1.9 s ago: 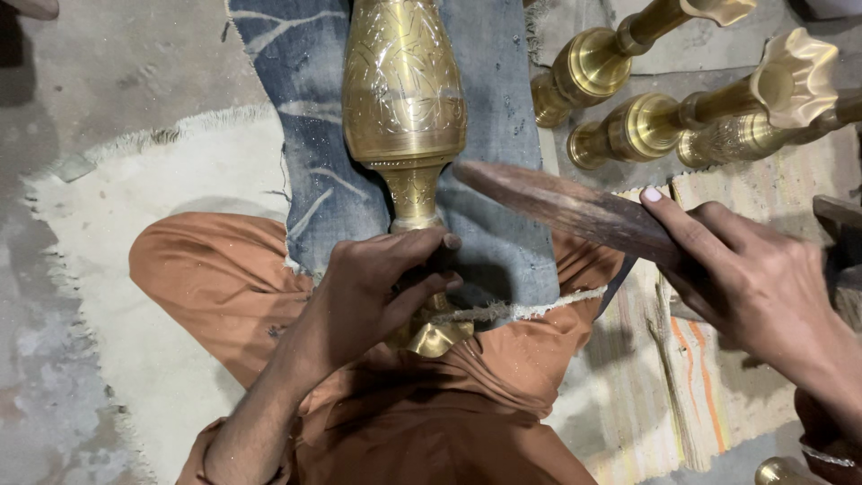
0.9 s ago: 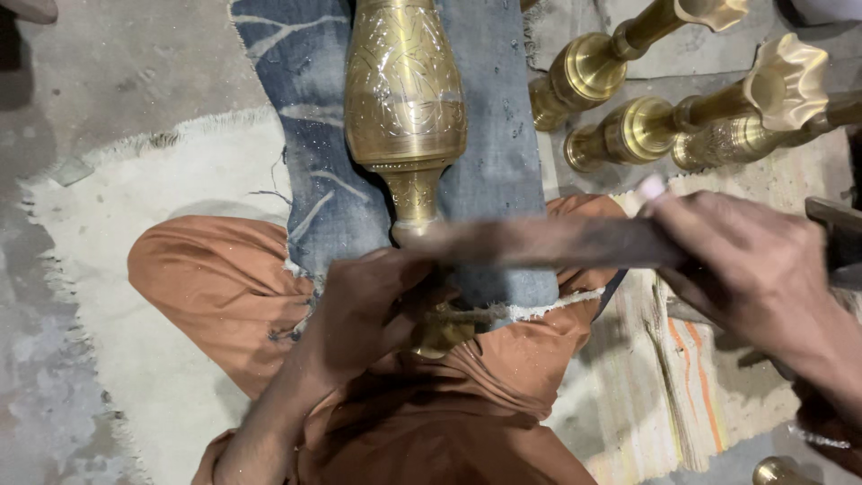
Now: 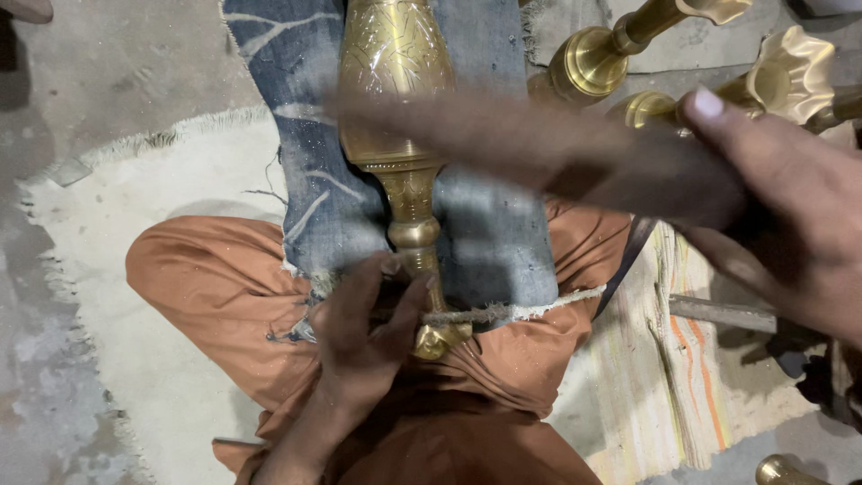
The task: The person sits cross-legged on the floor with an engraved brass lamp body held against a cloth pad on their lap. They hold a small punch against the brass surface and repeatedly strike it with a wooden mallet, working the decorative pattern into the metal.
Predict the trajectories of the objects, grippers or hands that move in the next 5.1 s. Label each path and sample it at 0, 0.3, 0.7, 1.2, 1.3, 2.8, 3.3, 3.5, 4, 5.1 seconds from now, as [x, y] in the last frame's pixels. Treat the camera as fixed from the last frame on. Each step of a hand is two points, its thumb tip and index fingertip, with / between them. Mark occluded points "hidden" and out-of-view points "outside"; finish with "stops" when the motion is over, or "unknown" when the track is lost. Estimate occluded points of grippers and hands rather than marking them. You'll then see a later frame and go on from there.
dark wooden mallet stick: [552, 152] [539, 105] [619, 77] [515, 226] [520, 208] [627, 236] [687, 186] [633, 196] [736, 102] [561, 192]
small metal punch: [393, 280] [398, 276] [398, 275] [396, 283] [373, 288] [398, 282] [425, 233] [429, 227] [434, 230] [429, 238]
left hand: [423, 279]/[404, 267] [424, 279]/[402, 262] [430, 275]/[404, 256] [421, 289]/[407, 264] [393, 298]/[381, 266] [390, 301]/[403, 261] [437, 262]/[432, 212] [440, 254]/[438, 200] [438, 255]/[442, 212] [440, 264]/[444, 222]
right hand: [683, 224]/[684, 110] [645, 224]/[580, 179] [670, 209]/[698, 66] [644, 228]/[593, 181] [629, 246]/[616, 165] [571, 336]/[589, 292] [643, 311]/[671, 260] [618, 293]/[636, 247] [674, 217]/[728, 141] [648, 221]/[640, 153]

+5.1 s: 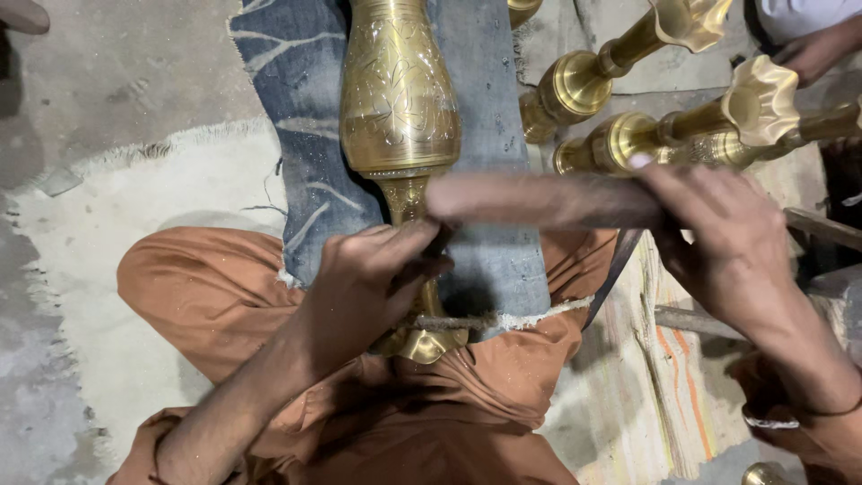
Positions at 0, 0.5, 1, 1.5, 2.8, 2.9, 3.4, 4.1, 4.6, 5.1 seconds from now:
dark wooden mallet stick: [559, 201] [683, 176] [580, 245] [675, 289] [785, 381] [786, 379] [577, 286] [543, 211] [546, 208] [634, 141]
small metal punch: [436, 242] [442, 246] [463, 256] [482, 284] [495, 300] [494, 306] [448, 276] [382, 265] [386, 275] [435, 249]
left hand: [447, 267]/[451, 227] [450, 264]/[452, 225] [455, 274]/[476, 251] [460, 275]/[491, 281] [470, 284]/[525, 287] [467, 289]/[519, 293] [435, 279]/[495, 264] [425, 274]/[429, 249] [432, 275]/[417, 254] [441, 267]/[444, 228]
right hand: [642, 228]/[634, 164] [654, 228]/[692, 172] [620, 278]/[631, 237] [602, 324]/[636, 293] [651, 335]/[707, 331] [651, 335]/[736, 336] [643, 310]/[683, 263] [688, 227]/[655, 146] [723, 221]/[684, 127] [740, 215]/[765, 115]

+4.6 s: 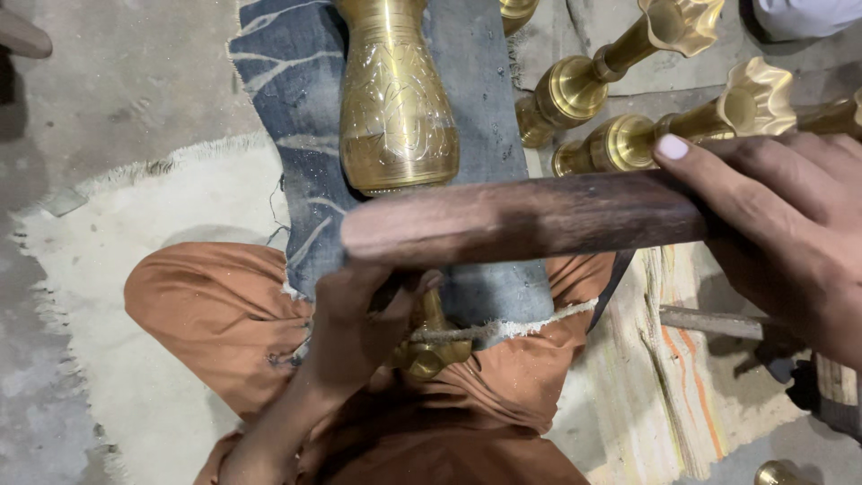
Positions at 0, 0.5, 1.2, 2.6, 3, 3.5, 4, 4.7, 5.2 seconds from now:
dark wooden mallet stick: [539, 218] [620, 151] [557, 222] [649, 333] [631, 312] [666, 253] [557, 249] [680, 116] [538, 223]
small metal punch: [388, 287] [434, 260] [408, 257] [506, 305] [496, 280] [492, 269] [445, 271] [427, 269] [442, 261]
left hand: [432, 285]/[417, 265] [440, 277]/[442, 241] [421, 273]/[420, 216] [482, 304]/[530, 307] [471, 280]/[497, 290] [470, 277]/[512, 260] [457, 273]/[469, 237] [438, 278]/[433, 249] [447, 274]/[458, 225]
right hand: [707, 226]/[664, 141] [724, 219]/[740, 126] [693, 240]/[659, 166] [560, 364]/[599, 344] [594, 336]/[628, 316] [599, 311]/[628, 282] [641, 274]/[650, 222] [671, 218]/[689, 137] [633, 246]/[632, 178]

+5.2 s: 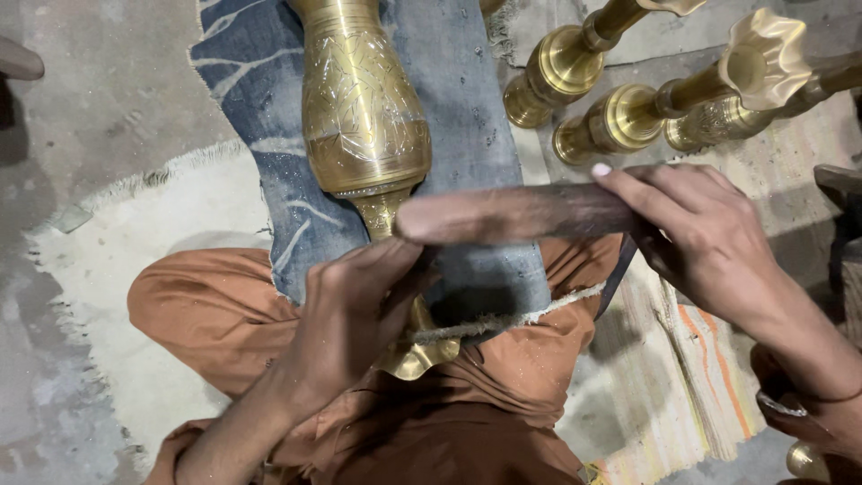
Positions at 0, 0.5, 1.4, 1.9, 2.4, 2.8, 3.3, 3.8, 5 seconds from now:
dark wooden mallet stick: [528, 214] [633, 238] [590, 350] [545, 375] [547, 366] [596, 270] [535, 240] [540, 219] [592, 233]
small metal punch: [422, 263] [460, 256] [485, 326] [472, 359] [478, 352] [388, 280] [372, 279] [410, 267] [430, 274]
left hand: [429, 275]/[434, 225] [451, 275]/[474, 238] [441, 309]/[496, 325] [434, 330]/[465, 346] [434, 341]/[473, 339] [397, 306]/[395, 258] [403, 285]/[380, 248] [417, 286]/[408, 264] [434, 297]/[439, 256]
right hand: [631, 232]/[622, 161] [601, 278]/[624, 236] [567, 346]/[605, 323] [572, 342]/[594, 330] [576, 349]/[603, 329] [572, 342]/[581, 310] [614, 284]/[613, 213] [623, 249]/[585, 189] [601, 280]/[603, 209]

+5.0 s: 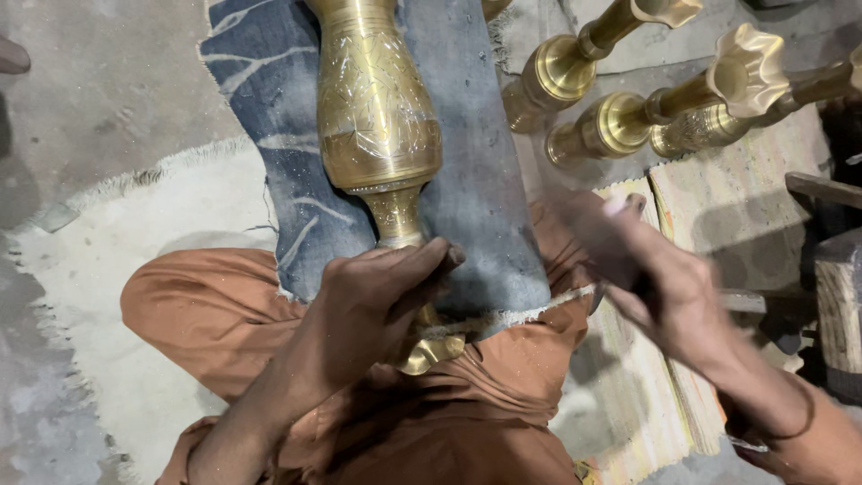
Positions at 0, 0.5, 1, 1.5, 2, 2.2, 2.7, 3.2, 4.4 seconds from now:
dark wooden mallet stick: [593, 232] [531, 244] [577, 209] [600, 159] [459, 159] [417, 204] [343, 214] [376, 202] [506, 283]
small metal punch: [442, 268] [438, 269] [403, 255] [410, 261] [384, 262] [374, 269] [362, 278] [374, 279] hidden
left hand: [446, 290]/[451, 251] [439, 288]/[449, 250] [418, 286]/[418, 218] [412, 283]/[427, 232] [404, 281]/[397, 251] [399, 275]/[384, 253] [392, 282]/[359, 266] [399, 286]/[385, 276] [411, 372]/[421, 332]
right hand: [600, 277]/[605, 209] [611, 280]/[611, 213] [638, 269]/[655, 194] [662, 248]/[704, 153] [597, 205]/[561, 132] [584, 193]/[521, 132] [547, 174]/[443, 110] [593, 193]/[502, 157] [479, 377]/[483, 340]

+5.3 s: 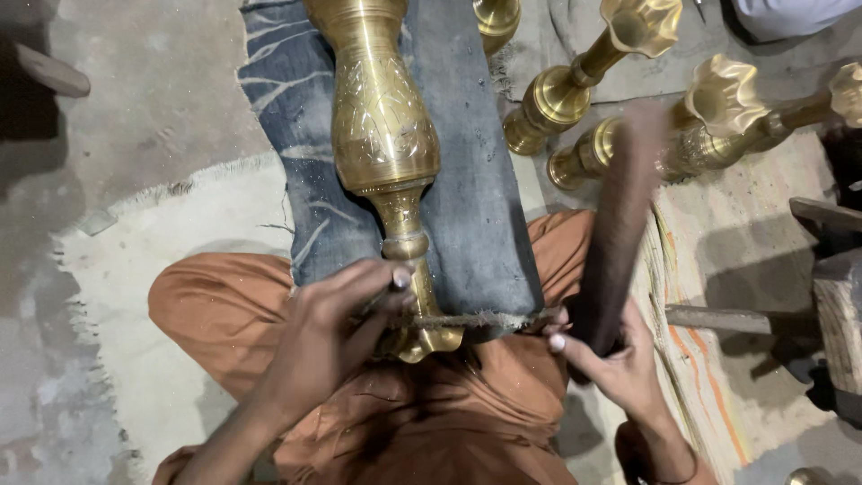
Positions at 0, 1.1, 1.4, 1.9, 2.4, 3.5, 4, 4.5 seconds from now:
dark wooden mallet stick: [617, 242] [543, 234] [561, 205] [580, 205] [531, 235] [509, 237] [568, 206] [525, 225]
small metal punch: [393, 288] [427, 257] [425, 255] [424, 262] [415, 267] [407, 277] [410, 284] [405, 287]
left hand: [402, 302]/[408, 269] [422, 282]/[437, 241] [426, 279]/[431, 241] [426, 289]/[428, 257] [409, 293]/[425, 251] [404, 303]/[417, 265] [408, 306]/[419, 268] [407, 307]/[414, 276]
right hand: [556, 343]/[569, 310] [608, 272]/[618, 204] [605, 265]/[608, 191] [591, 265]/[600, 193] [602, 270]/[585, 199] [589, 266]/[570, 194] [594, 269]/[581, 187] [561, 270]/[554, 192]

